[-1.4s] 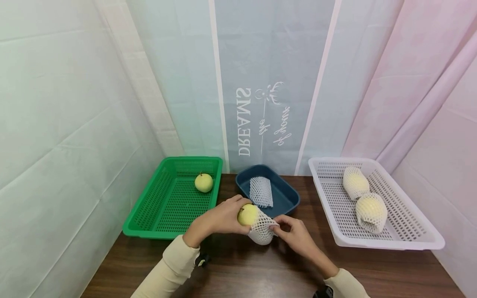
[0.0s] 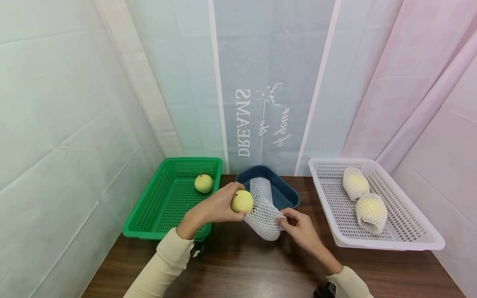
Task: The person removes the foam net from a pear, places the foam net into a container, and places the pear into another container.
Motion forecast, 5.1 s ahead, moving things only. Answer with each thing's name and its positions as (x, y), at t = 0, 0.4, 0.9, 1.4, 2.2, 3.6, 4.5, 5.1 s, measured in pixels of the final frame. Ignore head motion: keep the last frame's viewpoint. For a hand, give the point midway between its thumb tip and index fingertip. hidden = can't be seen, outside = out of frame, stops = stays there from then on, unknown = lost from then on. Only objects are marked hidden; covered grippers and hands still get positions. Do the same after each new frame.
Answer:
yellow pear: (242, 202) (240, 199) (236, 194) (232, 190) (224, 184) (207, 176) (203, 184) (202, 193)
white foam net: (265, 220) (266, 216) (269, 207) (270, 197) (266, 189) (265, 183) (262, 186) (261, 189)
left hand: (248, 204) (247, 201) (243, 196) (239, 190) (231, 185) (213, 175) (208, 184) (208, 191)
right hand: (280, 220) (283, 216) (285, 208) (286, 200) (282, 193) (280, 188) (277, 189) (277, 192)

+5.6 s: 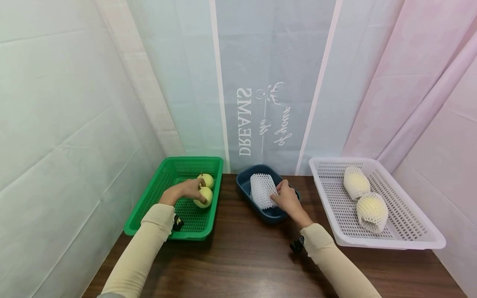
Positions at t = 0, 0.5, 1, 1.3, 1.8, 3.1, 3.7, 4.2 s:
left hand: (209, 196) (209, 199) (209, 200) (209, 200) (210, 199) (210, 186) (217, 180) (225, 175)
right hand: (279, 194) (277, 202) (275, 205) (276, 205) (276, 203) (277, 195) (279, 188) (286, 179)

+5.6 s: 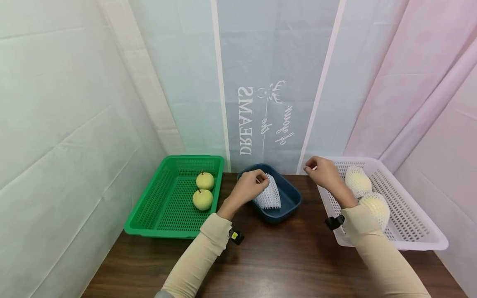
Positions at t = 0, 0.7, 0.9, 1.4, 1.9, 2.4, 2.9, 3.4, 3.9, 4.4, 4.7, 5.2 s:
pear wrapped in foam net: (359, 181) (359, 181) (359, 181) (359, 181) (359, 181) (359, 181) (359, 181) (349, 180) (345, 181) (338, 183) stops
left hand: (273, 182) (298, 188) (302, 189) (315, 196) (326, 204) (332, 209) (337, 213) (339, 215) stops
right hand: (311, 168) (326, 165) (330, 165) (337, 166) (343, 170) (350, 172) (358, 174) (366, 179) (357, 181) (353, 184) stops

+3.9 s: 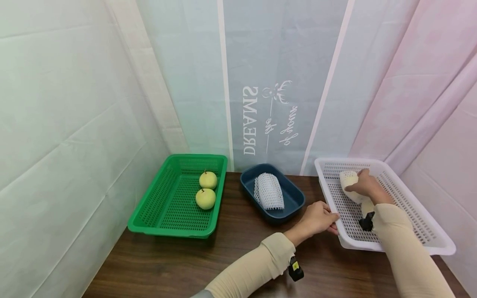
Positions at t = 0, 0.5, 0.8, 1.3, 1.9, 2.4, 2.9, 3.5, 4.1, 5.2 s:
pear wrapped in foam net: (353, 184) (347, 186) (346, 187) (345, 186) (345, 183) (345, 184) (345, 183) (344, 180) (342, 177) (335, 171)
left hand: (346, 219) (346, 219) (346, 219) (346, 219) (346, 219) (346, 219) (346, 219) (346, 219) (344, 218) (328, 197)
right hand: (362, 184) (358, 187) (356, 189) (356, 190) (355, 192) (356, 191) (355, 188) (355, 186) (354, 181) (345, 175)

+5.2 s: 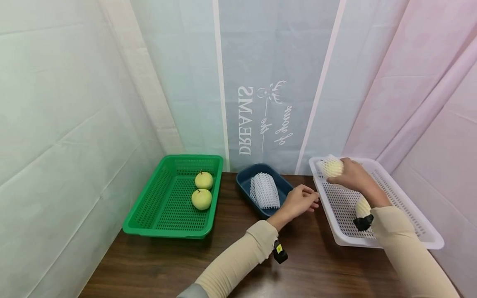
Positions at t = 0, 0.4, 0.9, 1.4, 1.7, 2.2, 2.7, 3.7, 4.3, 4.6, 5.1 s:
pear wrapped in foam net: (332, 168) (324, 165) (313, 166) (303, 169) (299, 170) (292, 173) (285, 177) (274, 187) (270, 202) (267, 212) (264, 225)
left hand: (323, 195) (315, 187) (307, 178) (303, 174) (298, 173) (289, 173) (282, 176) (272, 190) (268, 204) (267, 213) (264, 228)
right hand: (339, 173) (331, 169) (319, 169) (309, 171) (304, 172) (296, 174) (291, 177) (284, 190) (280, 206) (277, 216) (274, 229)

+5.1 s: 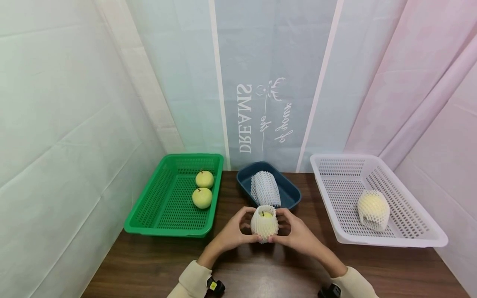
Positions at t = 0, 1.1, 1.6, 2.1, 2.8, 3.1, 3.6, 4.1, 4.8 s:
pear wrapped in foam net: (265, 223) (262, 232) (263, 233) (262, 234) (263, 235) (264, 235) (265, 237) (264, 235) (262, 232)
left hand: (264, 226) (264, 234) (269, 226) (271, 223) (267, 232) (269, 236) (269, 239) (268, 237) (264, 233)
right hand: (274, 228) (270, 235) (269, 234) (268, 235) (268, 236) (269, 237) (271, 238) (274, 240) (275, 238)

